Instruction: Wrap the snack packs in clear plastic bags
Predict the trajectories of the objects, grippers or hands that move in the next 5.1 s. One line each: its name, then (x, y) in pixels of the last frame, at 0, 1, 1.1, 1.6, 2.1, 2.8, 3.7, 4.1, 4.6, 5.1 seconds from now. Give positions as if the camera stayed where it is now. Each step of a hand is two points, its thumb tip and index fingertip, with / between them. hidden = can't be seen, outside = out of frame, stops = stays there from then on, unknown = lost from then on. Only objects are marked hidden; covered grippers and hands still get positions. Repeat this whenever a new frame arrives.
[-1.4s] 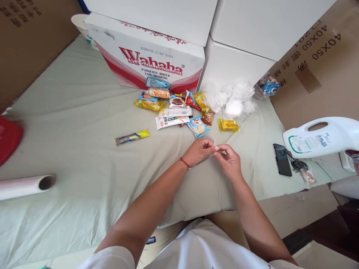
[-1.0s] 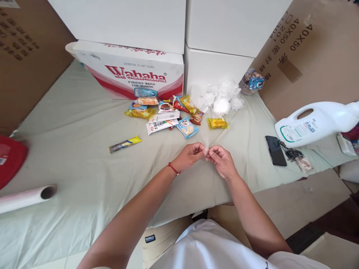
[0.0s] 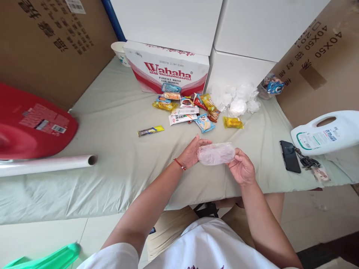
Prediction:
clear plastic bag: (216, 154) (208, 149) (210, 149) (212, 153) (206, 146) (212, 153) (215, 159) (218, 159) (221, 167) (233, 170)
left hand: (200, 135)/(210, 144) (203, 141)/(202, 149) (200, 139)/(199, 146) (199, 144)/(199, 142) (213, 161)/(209, 162) (190, 143)/(187, 142) (198, 148)/(197, 152) (204, 148)/(202, 140) (192, 147)/(193, 150) (233, 151)/(228, 146)
right hand: (235, 155)/(235, 157) (211, 149)/(213, 150) (218, 150)/(220, 151) (222, 155)/(224, 156) (218, 164)/(222, 155) (234, 168)/(235, 171) (204, 143)/(201, 127) (228, 169)/(217, 166) (232, 201)/(223, 194) (236, 204)/(226, 197)

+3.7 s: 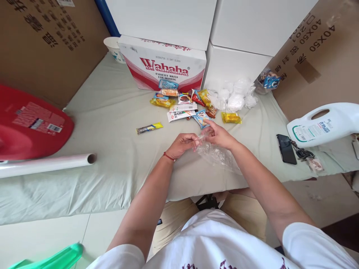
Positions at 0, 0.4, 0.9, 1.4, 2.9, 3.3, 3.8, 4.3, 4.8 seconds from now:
clear plastic bag: (216, 153) (218, 154) (221, 162) (233, 164) (191, 153) (198, 153) (196, 155) (201, 149) (199, 151)
left hand: (199, 142)/(198, 147) (204, 143)/(202, 136) (193, 143)/(193, 146) (232, 146)/(228, 141) (164, 140)/(164, 141) (166, 141)/(165, 142) (167, 142)/(166, 142) (176, 149)/(166, 139) (171, 155)/(162, 144)
right hand: (204, 138)/(201, 123) (228, 163)/(218, 160) (233, 193)/(224, 187) (236, 196)/(227, 190) (210, 148)/(209, 145) (228, 150)/(226, 151) (192, 157)/(188, 146) (186, 139)/(185, 129) (184, 142)/(174, 128)

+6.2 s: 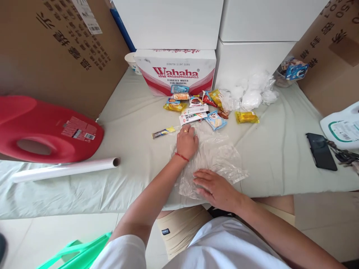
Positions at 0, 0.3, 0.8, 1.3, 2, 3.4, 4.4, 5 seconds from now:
clear plastic bag: (210, 162) (204, 166) (213, 167) (215, 167) (215, 164) (206, 169) (210, 168) (203, 169)
light blue snack pack: (215, 120) (215, 120) (215, 120) (226, 119) (225, 122) (225, 122) (230, 123) (196, 152)
white snack pack: (195, 110) (195, 110) (195, 110) (195, 110) (200, 105) (203, 151) (204, 157) (204, 157)
right hand: (197, 185)/(190, 178) (217, 157)/(218, 144) (230, 126)/(229, 124) (225, 123)/(230, 114) (210, 103)/(206, 104) (206, 157)/(202, 148) (233, 129)/(234, 118) (204, 161)/(199, 146)

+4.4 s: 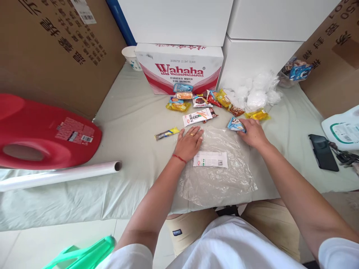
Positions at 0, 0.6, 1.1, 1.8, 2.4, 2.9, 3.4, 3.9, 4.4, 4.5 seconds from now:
clear plastic bag: (216, 170) (208, 171) (208, 171) (208, 170) (211, 170) (212, 170) (216, 171) (216, 178) (208, 175) (208, 174)
light blue snack pack: (236, 125) (207, 157) (205, 161) (204, 158) (208, 157) (210, 157) (210, 156) (212, 158) (207, 160) (208, 159)
white snack pack: (210, 159) (210, 159) hidden hidden hidden (220, 154) (221, 155) (219, 152) (217, 149) (217, 148)
left hand: (202, 138)/(204, 131) (200, 134)/(204, 131) (199, 134)/(202, 131) (195, 131)/(200, 130) (204, 151)/(211, 144) (208, 164)/(215, 156) (206, 165)/(215, 157) (194, 167)/(202, 161) (172, 165)/(179, 170) (160, 169)/(170, 172)
right hand: (238, 130)/(239, 119) (212, 165)/(207, 149) (213, 165)/(203, 152) (207, 164)/(199, 150) (208, 161)/(201, 149) (201, 131)/(201, 122) (207, 141)/(206, 143) (212, 164)/(203, 165) (213, 167)/(205, 169) (214, 170)/(210, 174)

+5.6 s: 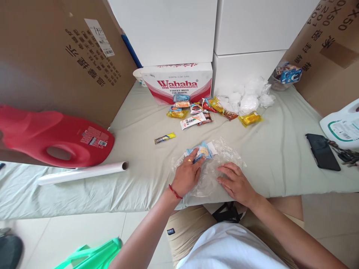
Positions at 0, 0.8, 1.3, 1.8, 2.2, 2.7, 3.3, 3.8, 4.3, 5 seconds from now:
clear plastic bag: (210, 169) (210, 168) (193, 161) (187, 157) (185, 153) (191, 153) (190, 153) (204, 157) stops
light blue snack pack: (200, 153) (199, 152) (192, 154) (191, 156) (191, 153) (193, 154) (192, 154) (204, 157) stops
left hand: (198, 167)/(205, 158) (196, 169)/(205, 159) (195, 168)/(206, 159) (193, 176)/(184, 158) (168, 157)/(166, 160) (178, 147)/(178, 153) (178, 145)/(178, 145) (195, 151)/(198, 146) (199, 154)/(189, 153) (203, 162)/(196, 146)
right hand: (223, 182)/(216, 180) (222, 181)/(216, 179) (201, 149)/(199, 152) (196, 148)/(196, 150) (197, 147)/(197, 150) (198, 145)/(199, 147) (198, 154)/(189, 151) (206, 144)/(203, 138) (214, 158)/(215, 153) (202, 151)/(203, 152)

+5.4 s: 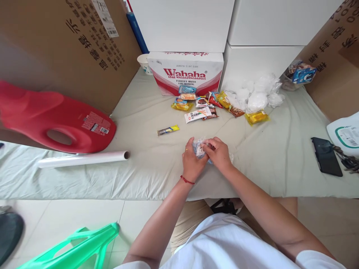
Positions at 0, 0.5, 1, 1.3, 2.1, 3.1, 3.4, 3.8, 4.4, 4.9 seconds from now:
clear plastic bag: (202, 149) (203, 149) (209, 153) (211, 152) (220, 151) (301, 97) (301, 92) (300, 86) stops
light blue snack pack: (202, 150) (203, 150) (208, 152) (209, 150) (218, 151) (299, 98) (298, 93) (298, 86) stops
white snack pack: hidden hidden (215, 153) (217, 153) (222, 151) (305, 96) (304, 92) (304, 86) stops
crumpled clear plastic bag: (238, 98) (238, 98) (238, 98) (238, 98) (238, 98) (238, 98) (238, 98) (238, 98) (248, 101) (227, 125)
left hand: (207, 152)/(194, 137) (203, 153)/(193, 139) (206, 150)/(197, 139) (208, 153)/(202, 137) (209, 156)/(205, 150) (240, 153)/(247, 154) (239, 153)/(246, 154) (232, 147)/(225, 149) (232, 132)/(231, 133) (219, 133)/(217, 132)
right hand: (203, 144)/(202, 144) (205, 148)/(210, 153) (220, 154)/(220, 140) (220, 154)/(221, 155) (223, 159)/(225, 146) (301, 98)/(306, 97) unknown

